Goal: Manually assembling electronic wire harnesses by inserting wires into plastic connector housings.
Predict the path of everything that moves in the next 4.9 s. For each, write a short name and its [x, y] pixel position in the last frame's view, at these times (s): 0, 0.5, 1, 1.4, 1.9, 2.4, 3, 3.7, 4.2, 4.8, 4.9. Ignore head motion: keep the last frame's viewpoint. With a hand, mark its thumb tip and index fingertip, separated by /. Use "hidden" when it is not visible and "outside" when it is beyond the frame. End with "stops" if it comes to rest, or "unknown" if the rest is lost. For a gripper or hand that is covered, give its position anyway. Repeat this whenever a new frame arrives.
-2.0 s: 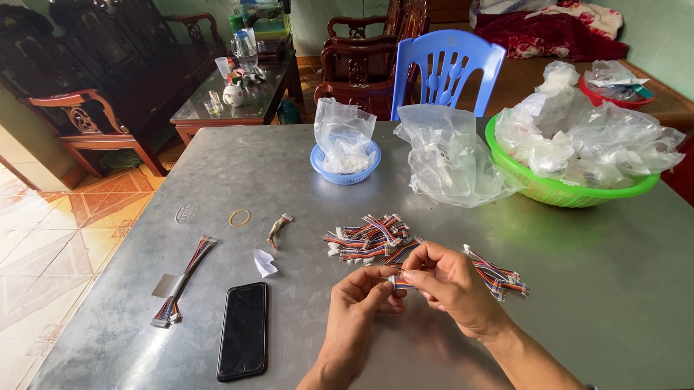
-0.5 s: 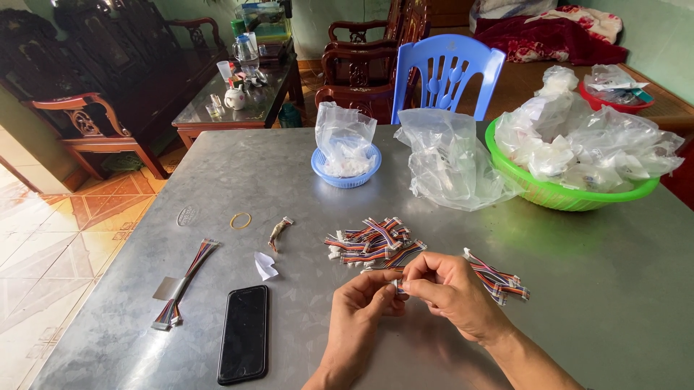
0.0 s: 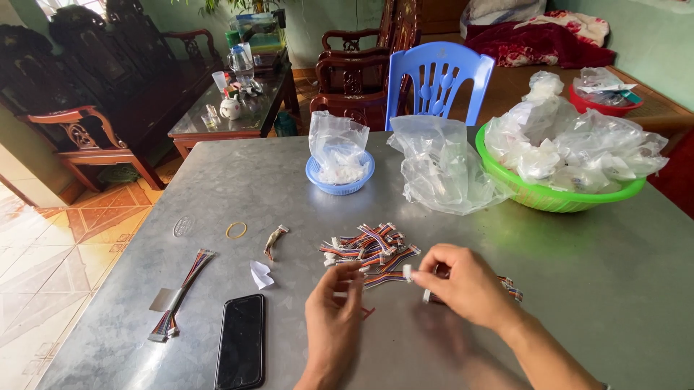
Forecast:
multicolored wire harness: [429, 277] [486, 292] [486, 292] hidden hidden hidden hidden hidden hidden hidden hidden
multicolored wire harness: [384, 278] [384, 278] [389, 290] [401, 273] [401, 285] [404, 292] [404, 289] [415, 296] [418, 289] [409, 277] [409, 276]
small white connector housing: hidden hidden [368, 276] [368, 276] [368, 276] [368, 276] [368, 276] [376, 281] [382, 285] stops
left hand: [359, 276]/[367, 269] [366, 319]/[370, 313] [367, 315]/[367, 310] [399, 294]/[396, 300] [400, 302]/[405, 310] [401, 303]/[403, 311] [398, 298]/[402, 313] [370, 298]/[369, 303] [384, 289]/[384, 282] [388, 286]/[391, 291] [390, 289]/[390, 283]
right hand: [413, 275]/[425, 285] [405, 288]/[396, 274] [410, 299]/[407, 304] [400, 291]/[398, 296] [392, 292]/[397, 296] [399, 272]/[404, 280] [395, 279]/[397, 283] [394, 285]/[398, 284] [398, 285]/[407, 288] stops

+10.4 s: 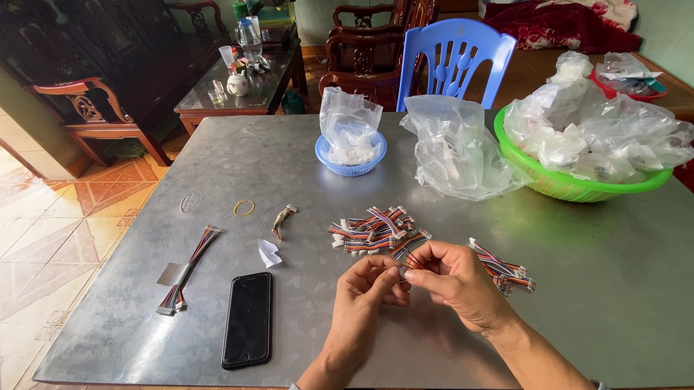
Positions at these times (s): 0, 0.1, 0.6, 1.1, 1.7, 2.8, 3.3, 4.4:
left hand: [397, 269]/[402, 273] [398, 269]/[403, 271] [397, 277]/[403, 262] [395, 275]/[402, 261] [397, 276]/[400, 265] [398, 275]/[403, 261] stops
right hand: [406, 274]/[411, 276] [406, 273]/[411, 275] [414, 277]/[426, 279] [409, 275]/[414, 278] [406, 277]/[415, 281] [414, 275]/[423, 279] [407, 275]/[415, 280] [416, 274]/[423, 277]

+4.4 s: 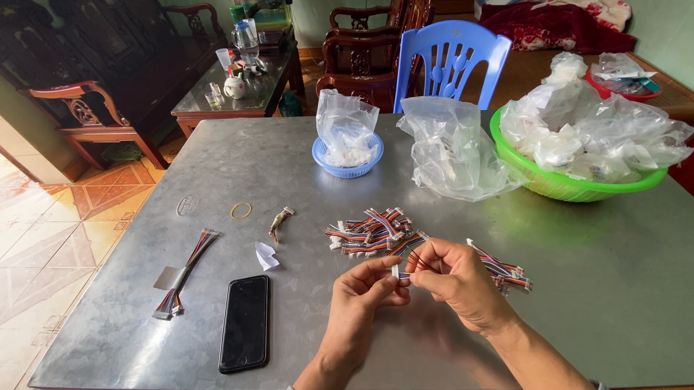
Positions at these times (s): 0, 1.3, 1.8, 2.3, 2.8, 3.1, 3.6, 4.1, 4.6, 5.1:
left hand: [395, 279]/[402, 261] [395, 278]/[403, 265] [394, 278]/[404, 262] [394, 278]/[404, 264] [389, 277]/[397, 264] [390, 275]/[395, 267] [392, 270]/[396, 278] [391, 277]/[395, 266] stops
right hand: [413, 275]/[420, 279] [412, 275]/[417, 277] [414, 275]/[424, 281] [408, 275]/[413, 279] [403, 274]/[406, 274] [402, 271]/[406, 278] [401, 275]/[407, 279] [412, 274]/[411, 277] [405, 274]/[413, 281] [406, 271]/[412, 275]

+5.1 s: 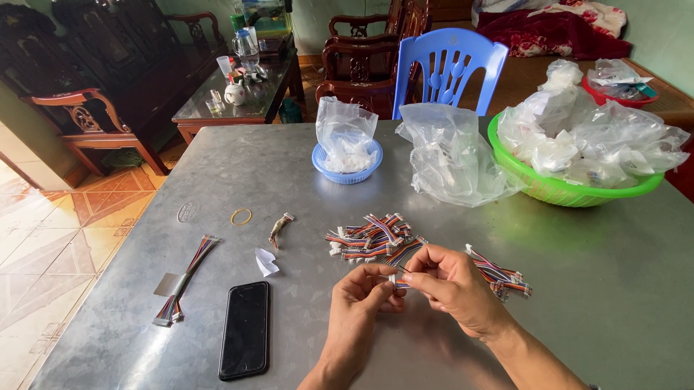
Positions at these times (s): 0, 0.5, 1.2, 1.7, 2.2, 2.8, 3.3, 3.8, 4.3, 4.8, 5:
multicolored wire harness: [408, 278] [409, 279] [408, 280] [408, 281] [408, 282] [408, 283] [409, 284] [409, 281] [434, 274] [489, 286] [489, 286]
small white connector housing: [393, 280] [393, 279] [393, 280] [394, 280] [393, 281] [394, 281] [397, 281] [394, 279] [412, 272] [428, 290] hidden
multicolored wire harness: [408, 247] [408, 247] [408, 247] [408, 247] [408, 247] [408, 247] [408, 247] [408, 247] [408, 247] [408, 247] [397, 269]
left hand: [391, 283]/[397, 274] [392, 282]/[399, 273] [391, 282]/[398, 273] [392, 282]/[399, 275] [391, 283]/[398, 276] [392, 282]/[401, 275] [394, 281]/[405, 275] [396, 282]/[403, 275] [380, 279]/[373, 249] [354, 286]/[357, 257] [356, 287]/[358, 257]
right hand: [405, 277]/[411, 281] [408, 279]/[414, 282] [407, 282]/[419, 288] [406, 283]/[415, 288] [403, 281]/[412, 285] [413, 282]/[420, 287] [407, 282]/[417, 287] [403, 280]/[413, 286] [423, 279]/[433, 287] [418, 262]/[409, 255] [405, 272]/[400, 269]

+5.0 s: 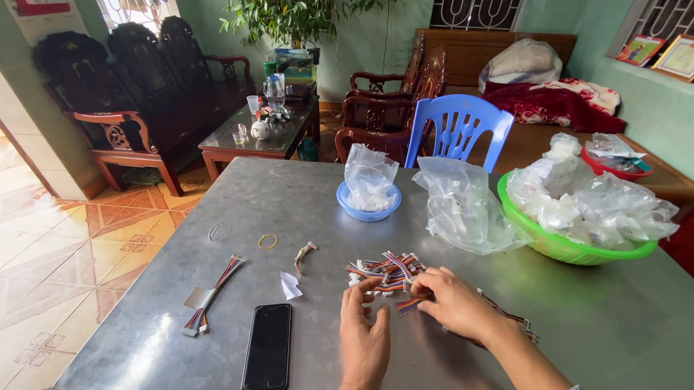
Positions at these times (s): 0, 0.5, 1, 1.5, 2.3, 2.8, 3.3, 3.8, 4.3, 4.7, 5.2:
multicolored wire harness: [415, 301] [423, 295] [406, 271] [387, 280] [421, 293] [426, 298] [429, 300] [461, 285] [455, 291] [442, 297] [438, 304]
small white connector housing: hidden hidden hidden hidden hidden [412, 344] [412, 344] [412, 340] [419, 316] [413, 299] [412, 300]
left hand: [381, 312]/[384, 284] [394, 293]/[394, 289] [386, 294]/[382, 283] [371, 294]/[379, 284] [415, 315]/[415, 282] [418, 315]/[410, 279] [421, 319]/[417, 281] [398, 343]/[413, 336] [410, 324]/[412, 322] [414, 305]/[410, 300] [410, 307]/[417, 291]
right hand: [423, 305]/[419, 301] [416, 298]/[414, 293] [402, 261]/[391, 274] [411, 288]/[398, 288] [416, 309]/[422, 319] [420, 307]/[425, 316] [423, 300]/[426, 305] [454, 282]/[455, 287] [439, 291]/[441, 295] [430, 304]/[434, 311] [429, 309]/[425, 312]

